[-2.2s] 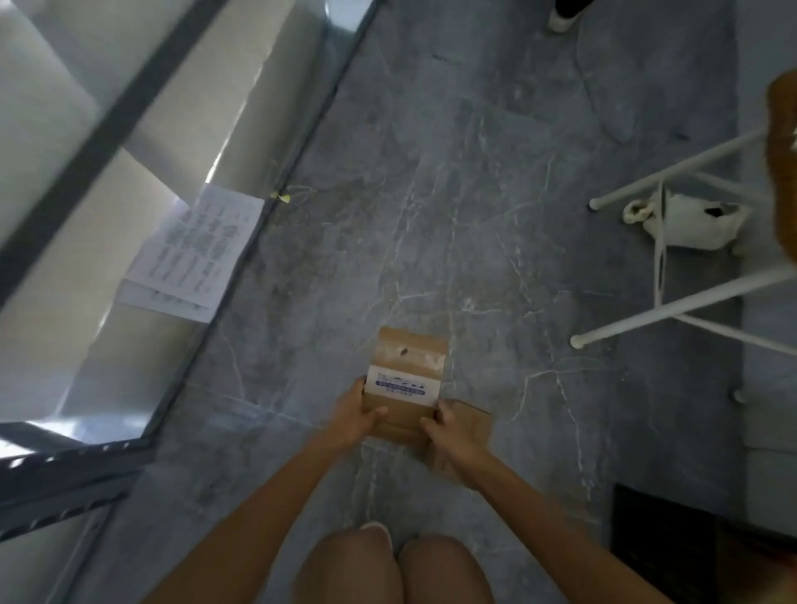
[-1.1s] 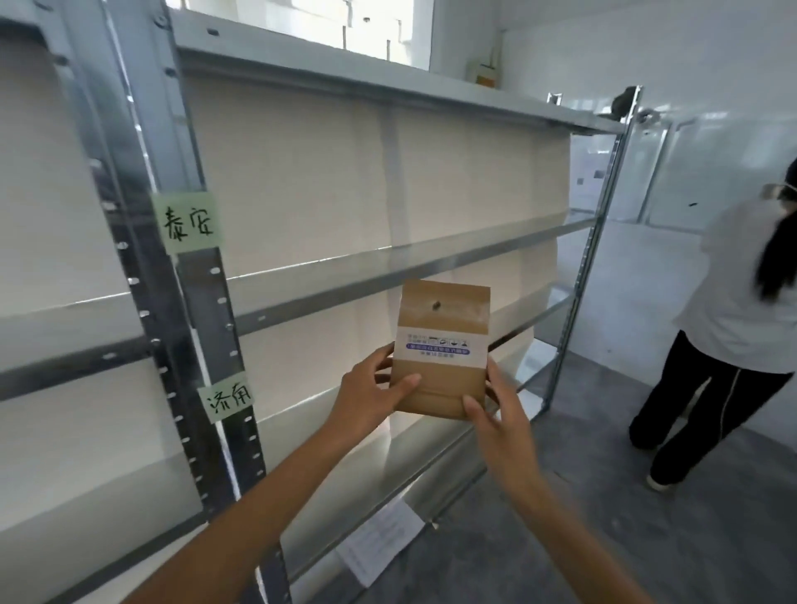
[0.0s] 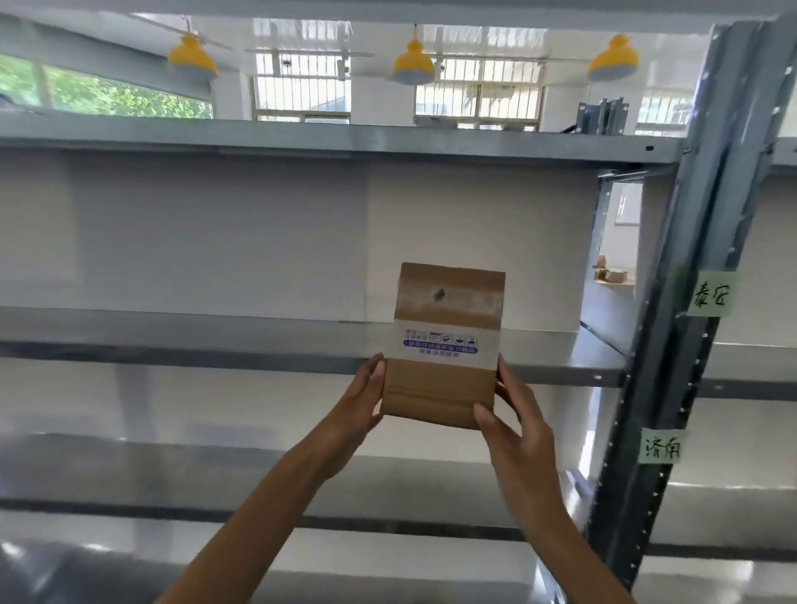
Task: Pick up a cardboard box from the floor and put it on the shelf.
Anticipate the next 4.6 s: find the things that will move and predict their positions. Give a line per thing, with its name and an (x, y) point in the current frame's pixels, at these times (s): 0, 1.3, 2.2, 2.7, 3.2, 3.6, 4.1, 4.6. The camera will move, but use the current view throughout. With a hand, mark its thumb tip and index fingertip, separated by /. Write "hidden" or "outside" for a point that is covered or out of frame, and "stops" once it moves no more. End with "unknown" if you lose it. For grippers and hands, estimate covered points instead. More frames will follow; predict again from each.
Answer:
cardboard box with white tape and green note: (443, 345) (242, 268) (186, 259) (200, 261) (192, 247) (220, 261) (223, 264) (231, 267)
left hand: (385, 360)/(392, 344) (223, 288)/(217, 286) (176, 277)/(195, 263) (179, 271)/(198, 263) (180, 268)/(189, 255) (182, 273)/(183, 265) (186, 283)/(193, 257) (201, 294)/(202, 260)
right hand: (475, 403)/(494, 357) (200, 305)/(284, 267) (175, 286)/(227, 261) (176, 308)/(199, 268) (181, 290)/(206, 251) (229, 299)/(254, 269) (226, 297)/(262, 273) (201, 306)/(253, 287)

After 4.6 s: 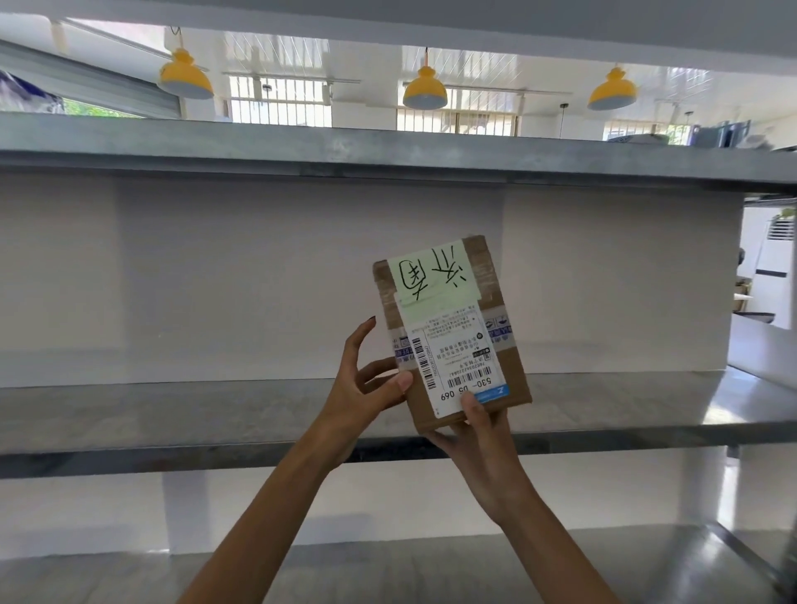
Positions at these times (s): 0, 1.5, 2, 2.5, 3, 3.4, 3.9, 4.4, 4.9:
cardboard box with white tape and green note: (452, 334) (432, 322) (428, 313) (420, 319) (398, 333) (311, 342) (39, 379) outside outside
left hand: (418, 377)/(379, 321) (393, 365)/(361, 340) (420, 383)/(357, 327) (404, 378)/(342, 323) (384, 376)/(364, 339) (276, 377)/(275, 351) outside outside outside
right hand: (460, 403)/(465, 358) (491, 362)/(483, 338) (422, 361)/(435, 338) (451, 351)/(455, 322) (441, 354)/(442, 324) (351, 372)/(356, 336) (94, 409)/(113, 368) outside outside

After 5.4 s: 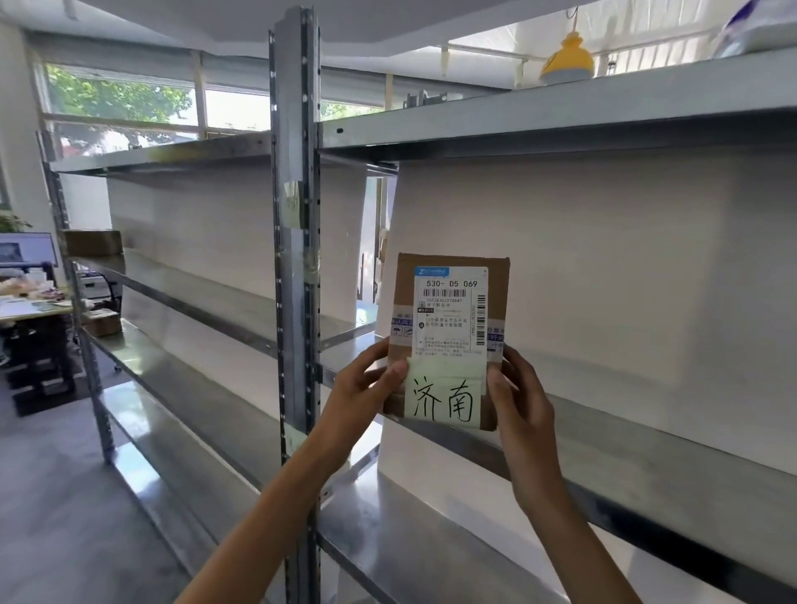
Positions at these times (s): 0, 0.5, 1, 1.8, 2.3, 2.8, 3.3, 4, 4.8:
cardboard box with white tape and green note: (448, 341) (382, 321) (313, 304) (287, 401) (256, 463) (297, 340) (316, 313) (336, 331) (337, 327)
left hand: (401, 367)/(406, 343) (353, 344)/(369, 323) (302, 325)/(318, 301) (274, 415)/(304, 387) (244, 472)/(274, 448) (282, 348)/(310, 353) (308, 302)/(333, 320) (329, 307)/(355, 320) (321, 291)/(338, 277)
right hand: (492, 371)/(494, 342) (422, 351)/(440, 326) (350, 340)/(377, 312) (335, 451)/(362, 416) (281, 529)/(350, 479) (334, 392)/(359, 369) (354, 351)/(366, 328) (367, 346)/(380, 328) (387, 332)/(407, 314)

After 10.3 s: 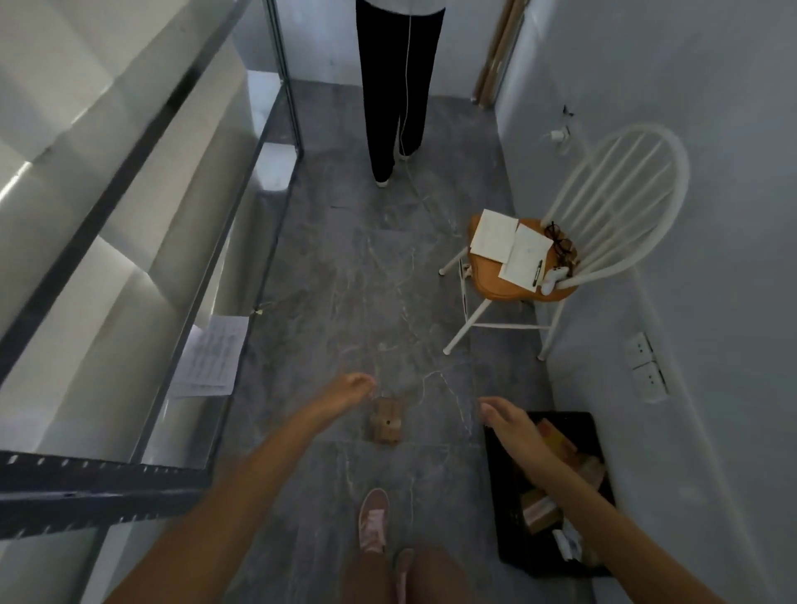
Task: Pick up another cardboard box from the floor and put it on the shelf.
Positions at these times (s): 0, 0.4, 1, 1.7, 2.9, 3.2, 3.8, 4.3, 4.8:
small cardboard box with red print: (387, 420) (387, 420) (390, 421) (390, 229) hidden hidden hidden hidden hidden
left hand: (374, 379)/(378, 382) (369, 393)/(374, 400) (386, 414)/(387, 413) (363, 235)/(367, 214) unknown
right hand: (480, 404)/(472, 408) (452, 414)/(450, 430) (396, 422)/(393, 416) (426, 226)/(415, 207) unknown

